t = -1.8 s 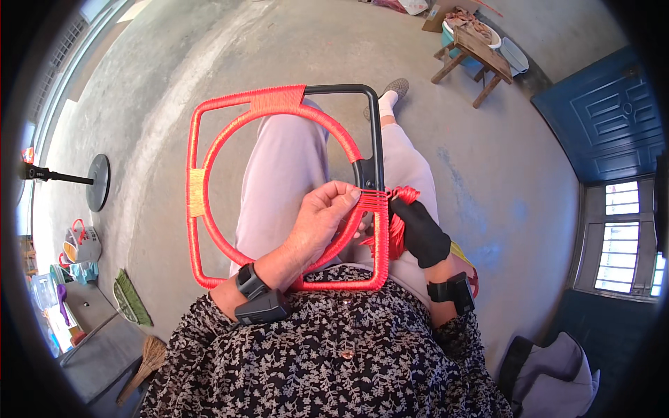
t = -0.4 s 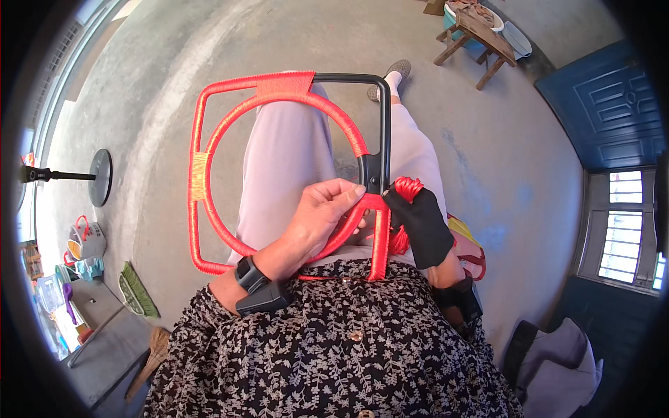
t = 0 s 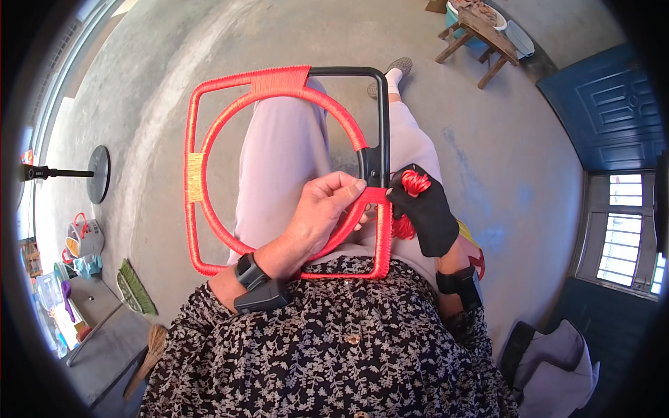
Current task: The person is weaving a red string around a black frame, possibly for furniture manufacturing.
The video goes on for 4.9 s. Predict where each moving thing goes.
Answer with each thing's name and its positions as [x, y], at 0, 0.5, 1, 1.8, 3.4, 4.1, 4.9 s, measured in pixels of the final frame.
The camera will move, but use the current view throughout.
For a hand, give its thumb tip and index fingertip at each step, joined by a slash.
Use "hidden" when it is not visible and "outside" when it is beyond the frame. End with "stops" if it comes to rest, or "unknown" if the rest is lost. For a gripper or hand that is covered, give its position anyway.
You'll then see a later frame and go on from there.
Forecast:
bundle of red string: [410, 199] [419, 205] [385, 143] [410, 158] [515, 207] [344, 151] [509, 202]
left hand: [359, 181]/[362, 192] [359, 182]/[361, 192] [325, 155]/[355, 163] [346, 171]/[351, 167] [352, 173]/[357, 179] [347, 177]/[346, 163] [354, 170]/[362, 176]
right hand: [387, 192]/[391, 185] [420, 176]/[411, 177] [386, 181]/[380, 156] [424, 171]/[418, 161] [536, 195]/[526, 186] [364, 171]/[368, 139] [522, 185]/[516, 181]

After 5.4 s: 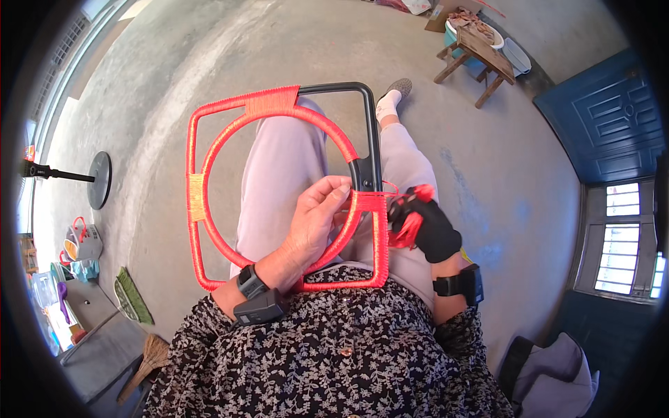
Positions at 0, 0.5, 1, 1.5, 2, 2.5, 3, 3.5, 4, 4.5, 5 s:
bundle of red string: [410, 216] [426, 215] [372, 164] [330, 160] [509, 221] [416, 211] [510, 240] [366, 231] [368, 184] [480, 223] [424, 225]
left hand: [342, 183]/[351, 184] [351, 187]/[355, 198] [335, 175]/[349, 179] [347, 188]/[357, 189] [353, 189]/[357, 186] [355, 193]/[354, 190] [354, 189]/[357, 200] [350, 194]/[356, 196] [344, 188]/[338, 173] [351, 187]/[352, 187] [345, 186]/[349, 187]
right hand: [408, 198]/[397, 202] [442, 184]/[434, 193] [393, 189]/[389, 170] [371, 199]/[363, 190] [533, 205]/[524, 197] [394, 200]/[389, 211] [533, 221]/[527, 224] [371, 206]/[374, 176] [371, 192]/[379, 165] [490, 196]/[484, 192] [417, 210]/[409, 205]

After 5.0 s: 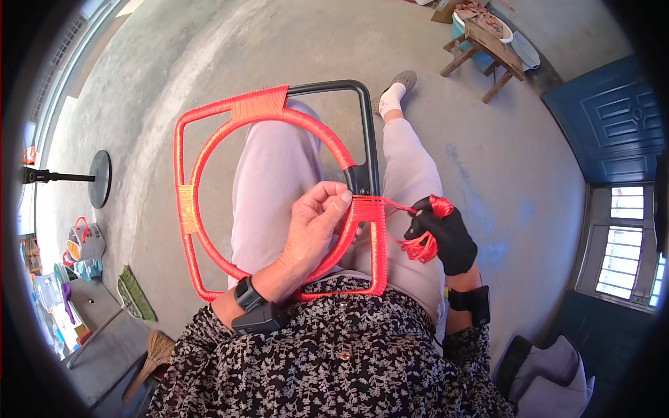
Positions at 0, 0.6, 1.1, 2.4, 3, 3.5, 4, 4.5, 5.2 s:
bundle of red string: [426, 230] [472, 219] [400, 208] [324, 167] [491, 212] [410, 227] [431, 221] [329, 187] [486, 197]
left hand: [344, 193]/[349, 193] [345, 194]/[351, 198] [349, 199]/[354, 206] [345, 196]/[355, 192] [353, 200]/[356, 206] [354, 201]/[352, 199] [347, 196]/[351, 201] [334, 191]/[334, 179] [350, 195]/[349, 193]
right hand: [419, 215]/[411, 208] [468, 211]/[464, 205] [380, 203]/[379, 205] [369, 201]/[362, 187] [515, 203]/[504, 193] [386, 235]/[388, 239] [435, 222]/[425, 208] [404, 171]/[420, 145] [489, 196]/[490, 190]

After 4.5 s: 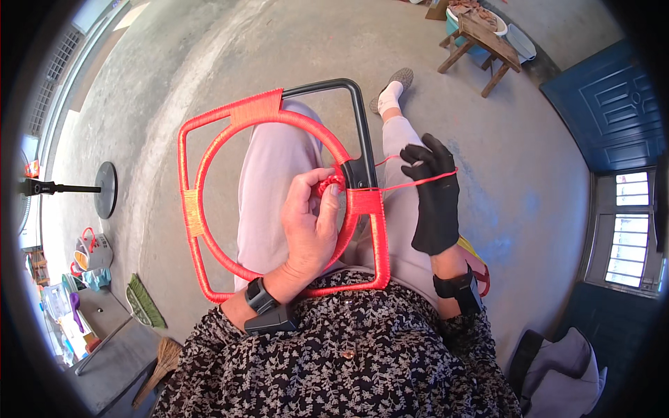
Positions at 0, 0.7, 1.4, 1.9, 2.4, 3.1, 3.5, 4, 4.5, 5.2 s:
bundle of red string: [330, 186] [487, 190] [411, 209] [410, 202] [435, 186] [342, 151] [349, 170] [471, 205] [420, 206] [516, 215]
left hand: [335, 189]/[334, 178] [351, 193]/[350, 191] [346, 187]/[352, 191] [346, 188]/[353, 194] [347, 188]/[356, 195] [338, 193]/[343, 187] [346, 190]/[355, 185] [350, 192]/[356, 184] [352, 193]/[354, 189] [355, 192]/[359, 204]
right hand: [403, 167]/[417, 141] [490, 188]/[492, 183] [414, 181]/[404, 192] [435, 166]/[424, 176] [429, 168]/[432, 163] [408, 165]/[394, 174] [371, 203]/[366, 188] [495, 179]/[479, 173] [401, 198]/[405, 196] [536, 203]/[528, 193]

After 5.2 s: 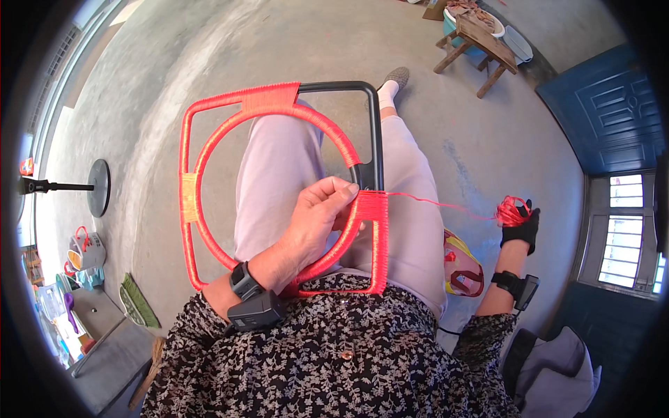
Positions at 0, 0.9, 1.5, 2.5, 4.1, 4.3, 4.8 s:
black frame wrapped in red string: [282, 188] [276, 178] [266, 189] [277, 191] [268, 191] stops
bundle of red string: [512, 212] [339, 177] [488, 184] [417, 225] [334, 157] [323, 164] [455, 206]
left hand: [351, 185]/[355, 197] [336, 193]/[334, 173] [332, 186]/[330, 189] [343, 196]/[348, 207] [325, 184]/[337, 175] [329, 194]/[338, 188] [339, 193]/[344, 196]
right hand: [532, 200]/[524, 190] [346, 196]/[344, 152] [486, 171]/[484, 166] [420, 191]/[421, 208] [382, 202]/[372, 192] [368, 212]/[360, 201] [473, 190]/[465, 190]

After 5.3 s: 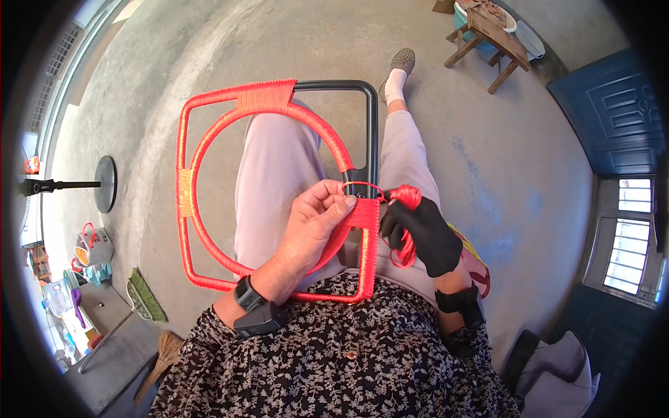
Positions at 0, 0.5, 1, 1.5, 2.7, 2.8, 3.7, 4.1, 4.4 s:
bundle of red string: [405, 217] [449, 225] [463, 223] [337, 174] [419, 223] [425, 223] [371, 164] [335, 162] [448, 190]
left hand: [349, 197]/[351, 192] [348, 190]/[350, 198] [343, 188]/[355, 191] [335, 189]/[335, 179] [343, 183]/[349, 185] [345, 184]/[352, 189] [339, 181]/[348, 175] [343, 190]/[352, 180] [347, 186]/[356, 177]
right hand: [400, 207]/[390, 212] [462, 200]/[450, 206] [474, 225]/[469, 213] [372, 190]/[378, 154] [430, 191]/[420, 195] [447, 187]/[440, 195] [397, 183]/[398, 169] [378, 199]/[371, 186] [470, 184]/[460, 174]

